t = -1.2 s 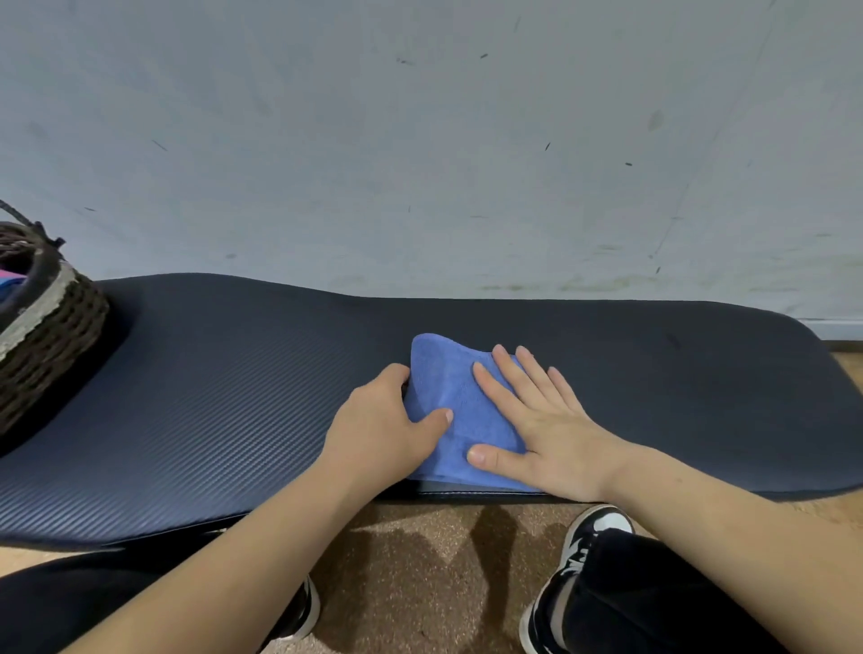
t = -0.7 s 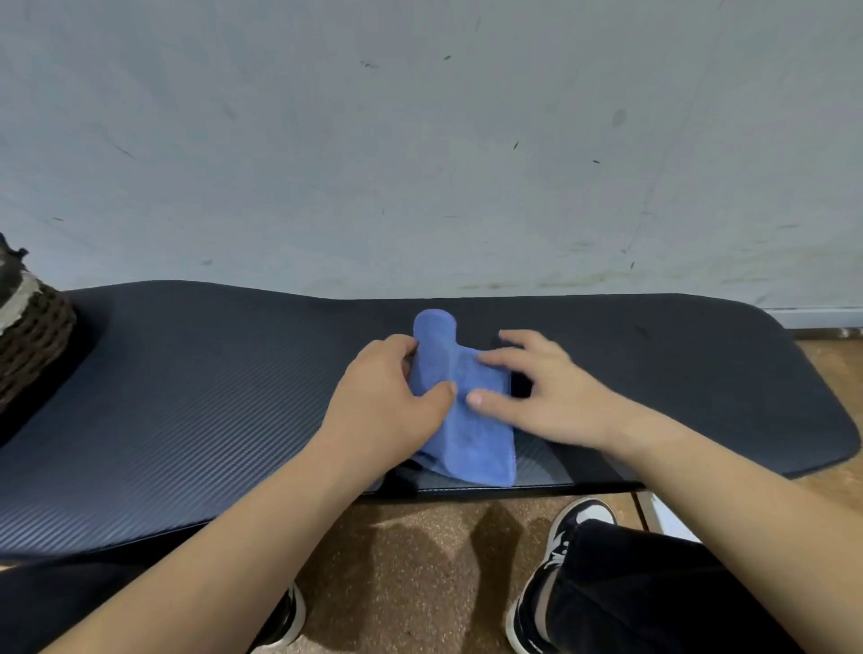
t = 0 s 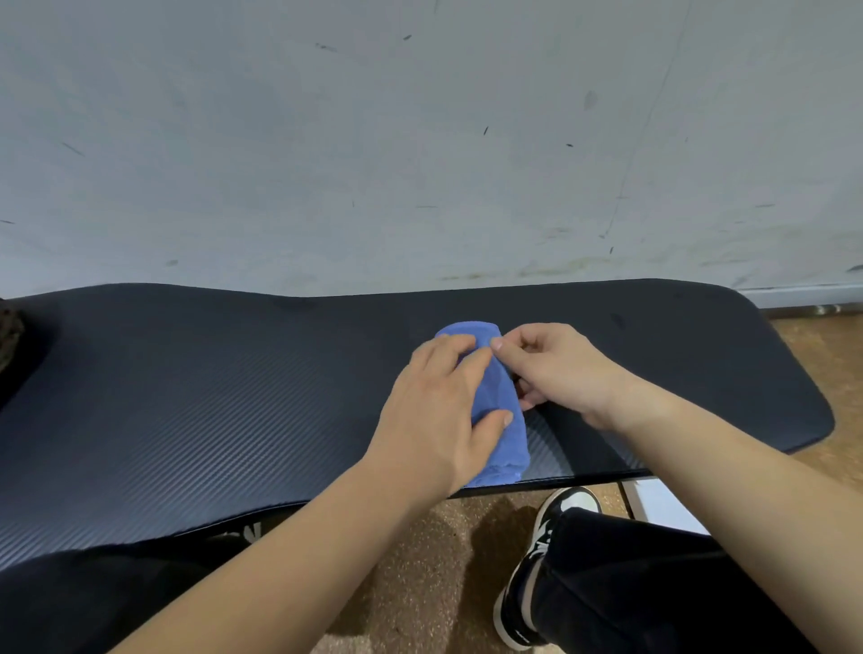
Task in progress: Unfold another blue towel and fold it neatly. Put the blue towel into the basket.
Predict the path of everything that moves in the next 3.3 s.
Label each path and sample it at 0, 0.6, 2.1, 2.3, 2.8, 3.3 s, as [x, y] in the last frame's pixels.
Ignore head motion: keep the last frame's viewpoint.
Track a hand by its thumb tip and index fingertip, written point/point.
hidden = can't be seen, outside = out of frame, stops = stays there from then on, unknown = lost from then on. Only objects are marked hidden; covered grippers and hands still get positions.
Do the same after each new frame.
blue towel: [485, 402] [480, 406] outside outside outside outside
left hand: [508, 411]/[482, 355] [511, 436]/[445, 411] outside outside outside outside
right hand: [492, 340]/[494, 364] [490, 358]/[486, 343] outside outside outside outside

